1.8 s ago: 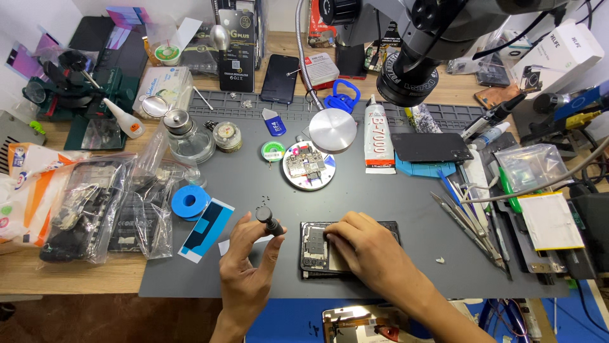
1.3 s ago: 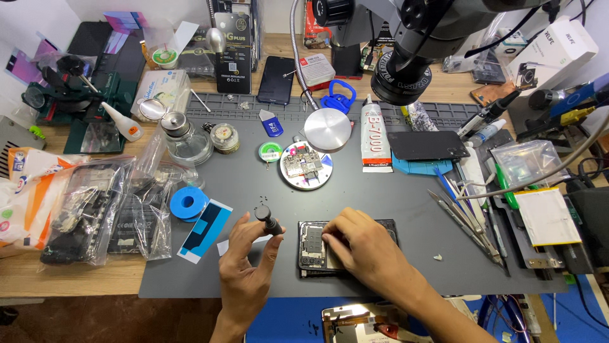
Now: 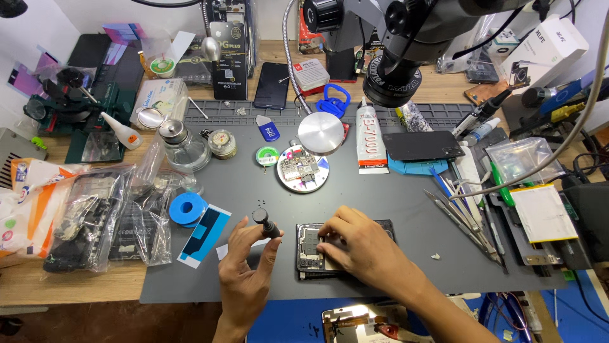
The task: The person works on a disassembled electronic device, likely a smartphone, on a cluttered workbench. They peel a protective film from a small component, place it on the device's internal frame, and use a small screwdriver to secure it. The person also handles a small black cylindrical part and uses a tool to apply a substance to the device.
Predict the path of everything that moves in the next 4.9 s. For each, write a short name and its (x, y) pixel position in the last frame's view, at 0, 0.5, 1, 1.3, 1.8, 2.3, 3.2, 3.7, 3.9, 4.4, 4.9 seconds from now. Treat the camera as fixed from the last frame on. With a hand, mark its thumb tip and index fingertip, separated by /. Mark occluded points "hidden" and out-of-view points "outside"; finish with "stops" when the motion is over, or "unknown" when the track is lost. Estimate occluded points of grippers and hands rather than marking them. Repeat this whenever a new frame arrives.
right hand: (320, 248)/(324, 239) (323, 246)/(333, 244) (342, 256)/(337, 254) (332, 253)/(326, 254) (336, 255)/(320, 246) (333, 251)/(326, 239) (321, 254)/(323, 250) (323, 249)/(322, 247) (322, 253)/(320, 247) (333, 255)/(317, 241) (339, 257)/(323, 243)

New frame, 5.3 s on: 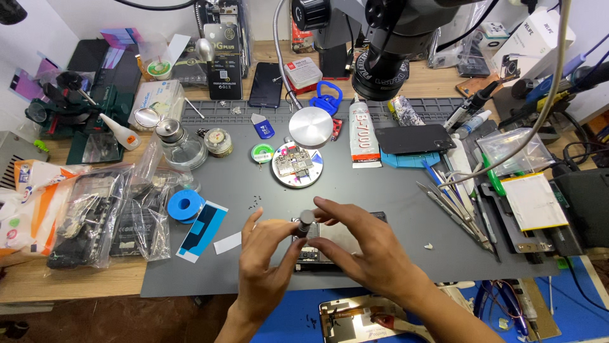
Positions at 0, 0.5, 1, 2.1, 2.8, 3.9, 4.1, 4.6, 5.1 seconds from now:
small dark grey precision screwdriver: (304, 225) (330, 217) (326, 215) (320, 224) (322, 224) (384, 189) (384, 190) (410, 206) (408, 232)
left hand: (303, 241)/(299, 228) (288, 240)/(299, 217) (323, 267)/(306, 210) (327, 268)/(305, 212) (326, 268)/(303, 211) (261, 195)/(264, 193) (285, 193)/(280, 190) (331, 229)/(330, 229) (349, 243)/(350, 251)
right hand: (315, 246)/(320, 201) (332, 232)/(336, 207) (329, 229)/(331, 206) (325, 236)/(316, 222) (320, 241)/(321, 224) (385, 203)/(394, 179) (382, 205)/(388, 175) (404, 222)/(443, 198) (404, 246)/(446, 221)

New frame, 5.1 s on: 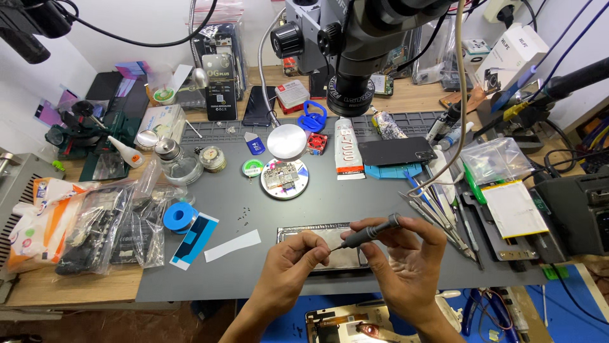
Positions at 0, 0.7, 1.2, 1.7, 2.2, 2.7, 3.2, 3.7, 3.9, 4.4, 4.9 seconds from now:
small dark grey precision screwdriver: (367, 233) (371, 229) (363, 211) (358, 213) (374, 208) (366, 222) (376, 224) (371, 229) (365, 233) (363, 235) (362, 228)
left hand: (324, 249)/(325, 256) (338, 248)/(338, 248) (346, 255)/(348, 247) (350, 259)/(342, 253) (346, 250)/(340, 232) (340, 246)/(335, 251) (334, 245)/(340, 232) (324, 248)/(327, 248) (329, 253)/(330, 251) (325, 252)/(328, 252) (328, 251)/(332, 249)
right hand: (366, 247)/(398, 223) (365, 247)/(401, 217) (366, 228)/(372, 200) (360, 229)/(363, 199) (374, 221)/(394, 193) (365, 237)/(391, 210) (373, 239)/(404, 217) (369, 246)/(404, 222) (360, 251)/(395, 225) (359, 251)/(393, 229) (358, 246)/(391, 218)

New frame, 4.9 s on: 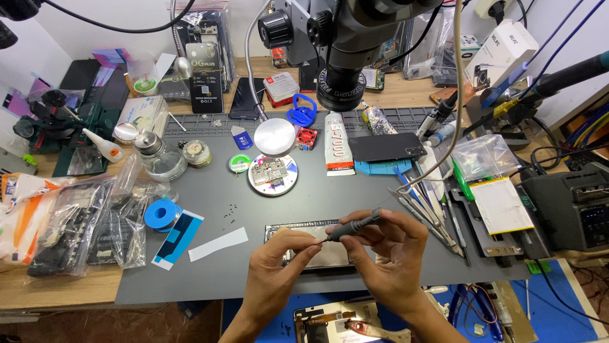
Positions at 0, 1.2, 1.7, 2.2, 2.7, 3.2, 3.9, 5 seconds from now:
small dark grey precision screwdriver: (351, 227) (323, 220) (296, 207) (300, 207) (295, 211) (290, 207) (284, 211) (310, 207)
left hand: (317, 250)/(321, 247) (302, 242)/(305, 233) (280, 233)/(287, 227) (269, 227)/(280, 231) (269, 228)/(279, 228) (267, 228)/(276, 229) (277, 231)/(280, 231) (274, 231)/(274, 231)
right hand: (347, 244)/(381, 216) (320, 240)/(345, 209) (295, 224)/(309, 190) (299, 224)/(324, 195) (290, 230)/(317, 200) (290, 225)/(307, 189) (286, 230)/(291, 198) (312, 226)/(308, 191)

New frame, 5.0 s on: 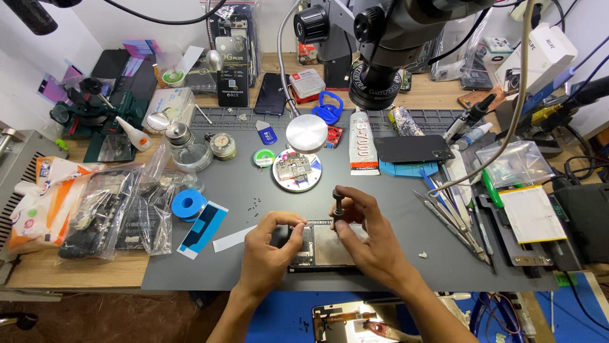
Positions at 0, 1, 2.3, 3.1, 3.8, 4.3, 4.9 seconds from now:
small dark grey precision screwdriver: (339, 206) (358, 196) (319, 210) (316, 201) (315, 205) (316, 206) (327, 201)
left hand: (301, 228)/(301, 228) (292, 229)/(281, 215) (289, 228)/(281, 217) (283, 222)/(285, 210) (275, 221)/(282, 209) (275, 221)/(282, 208) (306, 234)/(305, 230)
right hand: (340, 224)/(338, 190) (351, 203)/(353, 194) (314, 224)/(345, 203) (313, 219)/(332, 186) (314, 223)/(319, 195) (314, 225)/(320, 197) (328, 210)/(346, 182)

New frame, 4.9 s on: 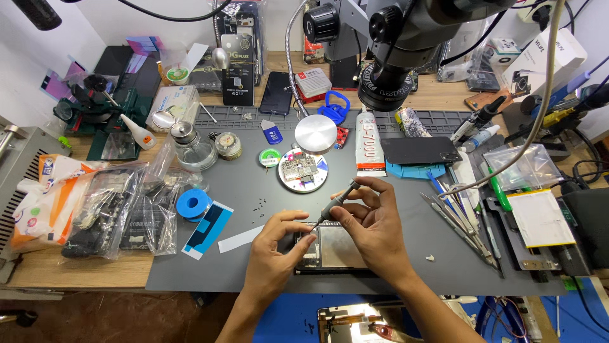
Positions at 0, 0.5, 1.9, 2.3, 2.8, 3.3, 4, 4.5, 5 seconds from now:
small dark grey precision screwdriver: (335, 203) (330, 211) (330, 211) (327, 214) (327, 215) (332, 207) (329, 205) (327, 207) (323, 213)
left hand: (313, 236)/(312, 233) (309, 236)/(308, 235) (308, 236)/(304, 236) (309, 238)/(304, 239) (307, 236)/(303, 234) (303, 235)/(302, 219) (289, 230)/(298, 217) (291, 234)/(305, 226) (299, 240)/(313, 226)
right hand: (336, 212)/(354, 184) (328, 227)/(349, 195) (329, 229)/(353, 198) (326, 231)/(347, 199) (321, 235)/(347, 202) (328, 228)/(349, 196) (325, 224)/(337, 189) (324, 227)/(336, 192) (321, 229)/(329, 202)

